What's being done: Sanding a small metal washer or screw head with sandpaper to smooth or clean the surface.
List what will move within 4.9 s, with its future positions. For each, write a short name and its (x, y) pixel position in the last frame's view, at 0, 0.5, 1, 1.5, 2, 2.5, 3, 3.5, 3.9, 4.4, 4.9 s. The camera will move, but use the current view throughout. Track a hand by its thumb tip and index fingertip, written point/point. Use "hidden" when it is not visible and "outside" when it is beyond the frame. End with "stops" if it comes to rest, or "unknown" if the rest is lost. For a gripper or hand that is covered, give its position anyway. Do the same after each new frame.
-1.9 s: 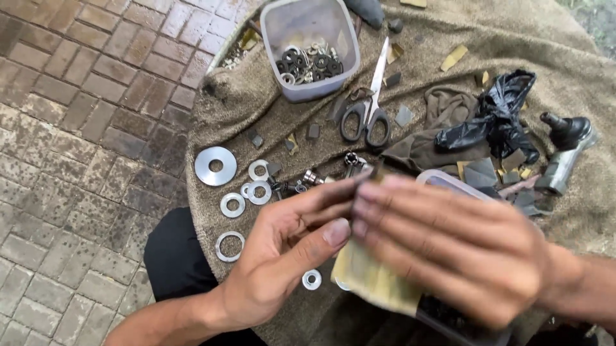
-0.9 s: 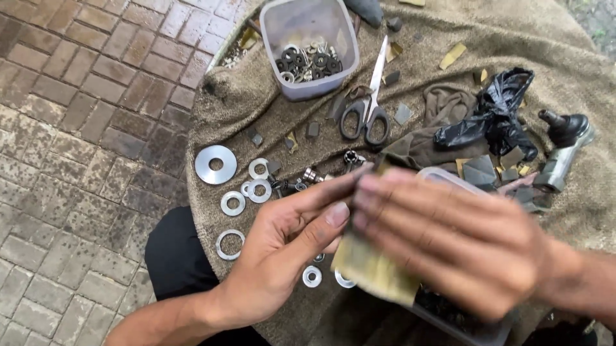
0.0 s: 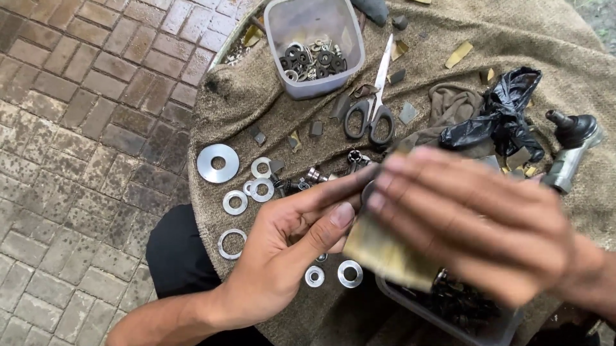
yellow-backed sandpaper piece: (397, 233) (396, 240) (386, 263) (394, 276) (399, 279) (389, 280) (384, 273) (386, 268) (404, 244) (405, 237) (405, 247)
small steel washer: (371, 195) (369, 197) (367, 209) (364, 220) (361, 223) (367, 212) (369, 211) (372, 210) (373, 209) (374, 203) (375, 209)
left hand: (348, 217)/(372, 171) (350, 217)/(371, 168) (352, 222)/(372, 173) (352, 219)/(373, 188) (349, 215)/(368, 188) (346, 212)/(373, 183) (338, 223)/(369, 178) (332, 220)/(368, 175) (329, 216)/(370, 169) (330, 216)/(367, 169) (335, 221)/(368, 175)
right hand: (383, 224)/(373, 210) (386, 250)/(377, 227) (392, 290)/(359, 246) (370, 271)/(365, 254) (397, 284)/(375, 252) (417, 301)/(367, 252) (400, 295)/(354, 257) (387, 285)/(360, 250) (427, 254)/(377, 212) (393, 233)/(377, 212) (391, 241)/(386, 233)

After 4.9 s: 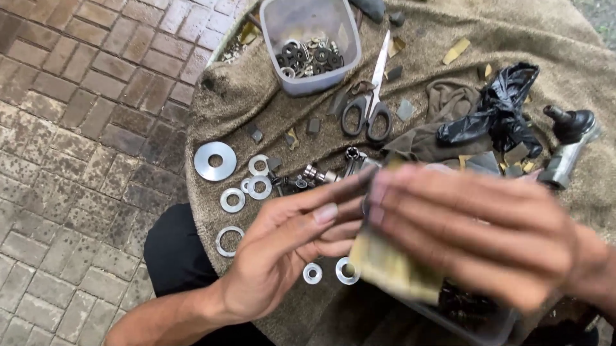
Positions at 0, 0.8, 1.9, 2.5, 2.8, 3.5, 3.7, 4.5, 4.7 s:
yellow-backed sandpaper piece: (399, 242) (401, 243) (399, 235) (399, 234) (397, 251) (388, 271) (387, 258) (377, 254) (388, 239)
small steel washer: (370, 205) (367, 204) (367, 200) (368, 201) hidden hidden hidden (369, 186) (372, 186)
left hand: (329, 216)/(363, 171) (336, 216)/(367, 172) (340, 211)/(366, 169) (340, 213)/(367, 170) (343, 218)/(369, 168) (337, 211)/(364, 165) (343, 213)/(366, 167) (332, 227)/(370, 168) (334, 229)/(370, 169)
right hand: (385, 236)/(381, 228) (383, 249)/(377, 226) (382, 239)/(370, 220) (390, 242)/(373, 214) (375, 235)/(369, 220) (399, 297)/(360, 257) (390, 276)/(360, 242) (412, 282)/(360, 225) (402, 252)/(376, 213)

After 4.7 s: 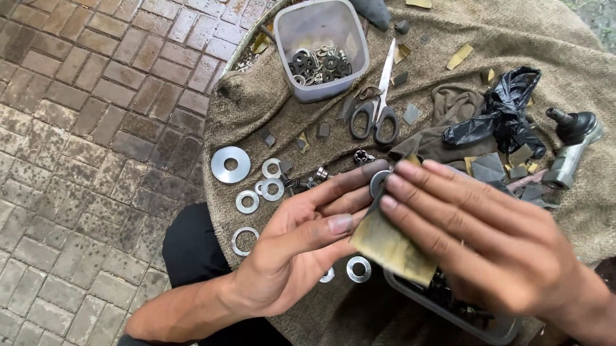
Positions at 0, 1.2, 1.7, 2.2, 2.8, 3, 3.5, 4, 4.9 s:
yellow-backed sandpaper piece: (398, 233) (398, 237) (396, 234) (395, 235) (391, 240) (394, 241) (406, 226) (405, 209) (400, 231)
right hand: (411, 245)/(386, 209) (428, 254)/(378, 217) (407, 259)/(385, 217) (402, 256)/(385, 216) (389, 255)/(375, 229) (394, 251)/(378, 226) (414, 240)/(390, 199) (411, 229)/(390, 186) (384, 215)/(376, 211)

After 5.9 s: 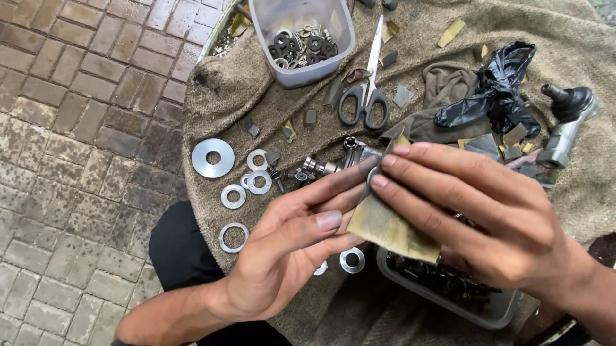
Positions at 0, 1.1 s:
yellow-backed sandpaper piece: (397, 211) (425, 130)
small steel washer: (374, 179) (349, 171)
left hand: (335, 220)/(370, 163) (327, 195)/(348, 150)
right hand: (404, 228)/(378, 182) (438, 137)/(391, 97)

